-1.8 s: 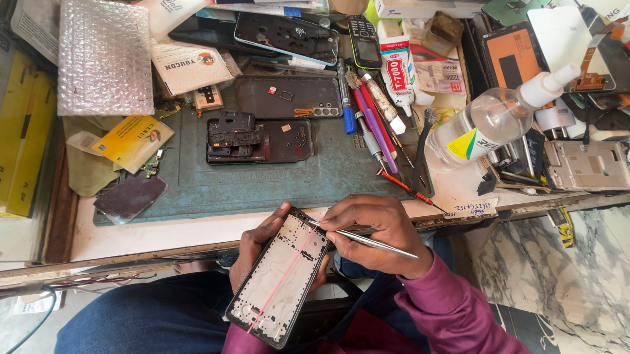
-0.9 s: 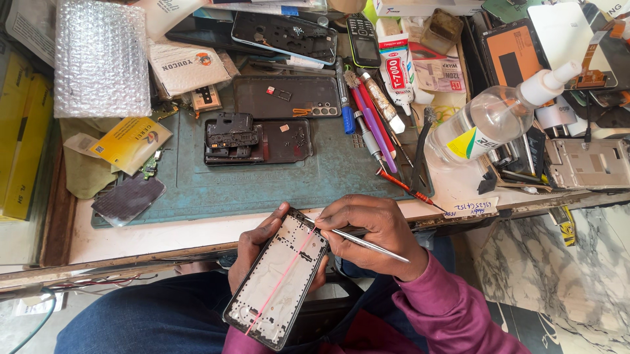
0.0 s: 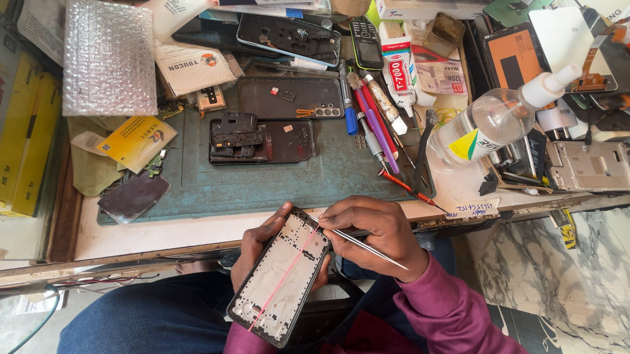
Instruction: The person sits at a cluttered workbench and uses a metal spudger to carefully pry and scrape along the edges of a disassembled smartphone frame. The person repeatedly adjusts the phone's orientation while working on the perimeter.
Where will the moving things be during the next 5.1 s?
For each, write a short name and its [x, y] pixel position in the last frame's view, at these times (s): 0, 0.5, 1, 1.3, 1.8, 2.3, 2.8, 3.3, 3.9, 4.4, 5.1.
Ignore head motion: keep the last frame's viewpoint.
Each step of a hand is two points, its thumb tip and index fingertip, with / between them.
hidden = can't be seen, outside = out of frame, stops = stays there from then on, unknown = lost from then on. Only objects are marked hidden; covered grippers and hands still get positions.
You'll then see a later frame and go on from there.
smartphone frame with pink strip: [282, 277] [281, 277] [279, 277] [280, 277] [285, 287] [282, 293] [288, 292] [292, 297] [316, 318] stops
metal tweezers (spudger tool): [360, 244] [358, 243] [356, 241] [359, 235] [395, 218] [394, 268] [380, 262] [404, 262] [388, 270] [443, 254] [445, 265]
left hand: [327, 264]/[280, 226] [320, 261]/[281, 227] [325, 262]/[280, 225] [329, 265]/[281, 225] [338, 281]/[293, 236] [336, 293]/[298, 243] [341, 290]/[305, 242] [344, 302]/[310, 248] [363, 329]/[337, 263] [366, 339]/[343, 270] [362, 343]/[340, 273]
right hand: [329, 235]/[325, 223] [326, 235]/[321, 224] [324, 229]/[318, 218] [329, 228]/[324, 216] [365, 204]/[365, 194] [361, 264]/[357, 246] [349, 254]/[344, 241] [366, 241]/[354, 232] [366, 264]/[375, 257] [408, 238]/[414, 241] [421, 255]/[403, 238]

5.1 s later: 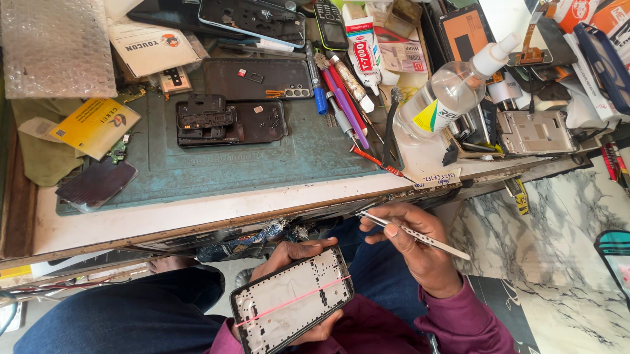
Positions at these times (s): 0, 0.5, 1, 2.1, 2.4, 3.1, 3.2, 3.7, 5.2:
smartphone frame with pink strip: [292, 300] [293, 300] [276, 288] [256, 271] [264, 277] [253, 265] [254, 266] [257, 270] [257, 272]
metal tweezers (spudger tool): [413, 234] [415, 236] [409, 231] [373, 203] [360, 217] [372, 208] [372, 210] [344, 214] [325, 229]
left hand: [341, 315]/[317, 251] [340, 318]/[318, 252] [328, 297]/[298, 239] [315, 269]/[263, 218] [322, 279]/[276, 226] [307, 261]/[261, 214] [310, 259]/[262, 213] [310, 258]/[250, 220] [306, 254]/[250, 222]
right hand: [391, 227]/[374, 213] [399, 222]/[383, 218] [376, 228]/[371, 214] [341, 197]/[325, 185] [321, 232]/[328, 216] [344, 204]/[331, 168] [339, 206]/[325, 176] [315, 216]/[303, 194] [296, 225]/[308, 220]

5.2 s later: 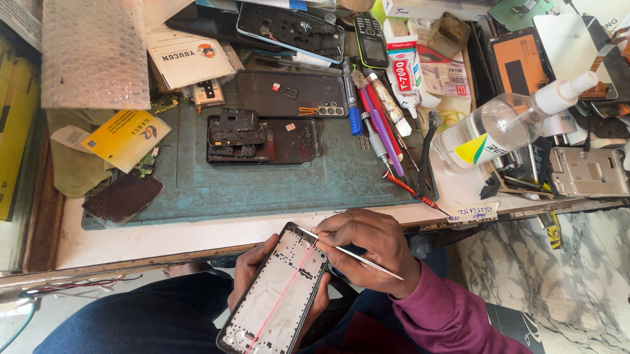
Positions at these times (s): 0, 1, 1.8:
metal tweezers (spudger tool): [351, 255] [368, 239] [358, 238]
right hand: [320, 248]/[334, 243] [332, 241]/[338, 231] [327, 238]/[331, 228]

